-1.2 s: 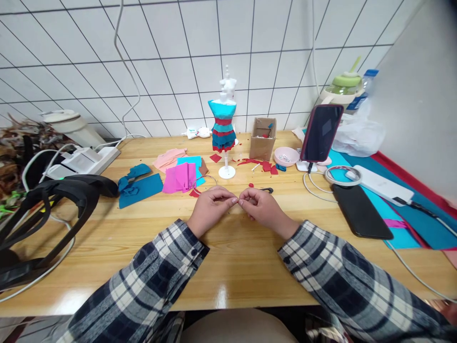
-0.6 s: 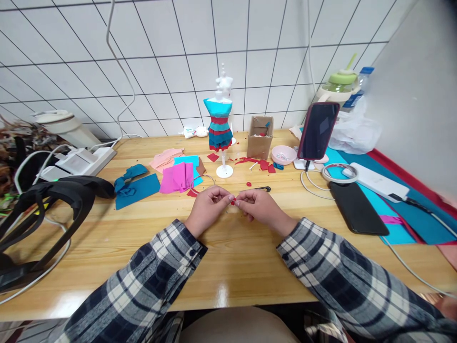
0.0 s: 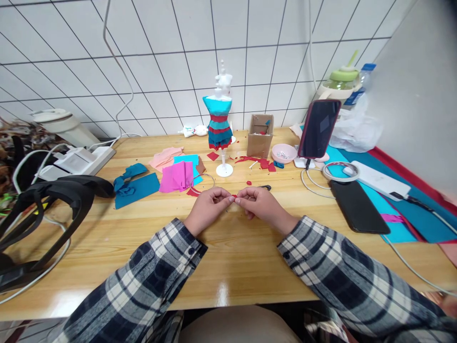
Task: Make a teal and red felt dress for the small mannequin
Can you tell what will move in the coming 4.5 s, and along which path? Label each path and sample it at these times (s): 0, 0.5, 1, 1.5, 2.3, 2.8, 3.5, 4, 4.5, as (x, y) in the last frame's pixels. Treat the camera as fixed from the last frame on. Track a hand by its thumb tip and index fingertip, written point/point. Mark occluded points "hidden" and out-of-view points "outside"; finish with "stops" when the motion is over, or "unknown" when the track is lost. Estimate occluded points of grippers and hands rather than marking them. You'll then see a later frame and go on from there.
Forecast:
small red felt piece: (235, 197) (237, 199) (239, 208) (242, 208) (243, 205) (245, 205) (245, 206) (242, 204) (241, 199)
left hand: (236, 198)/(232, 201) (237, 203)/(234, 203) (235, 205)/(234, 205) (237, 207)/(239, 208) (242, 211)/(241, 207) (243, 206)/(241, 207) (242, 205)/(241, 206) (239, 204)/(241, 206) (241, 201)/(240, 200)
right hand: (235, 200)/(237, 202) (238, 204)/(239, 204) (244, 208)/(244, 211) (246, 206)/(244, 202) (246, 204)/(244, 205) (249, 203)/(245, 205) (249, 205)/(246, 206) (248, 204)/(245, 202) (243, 201)/(243, 200)

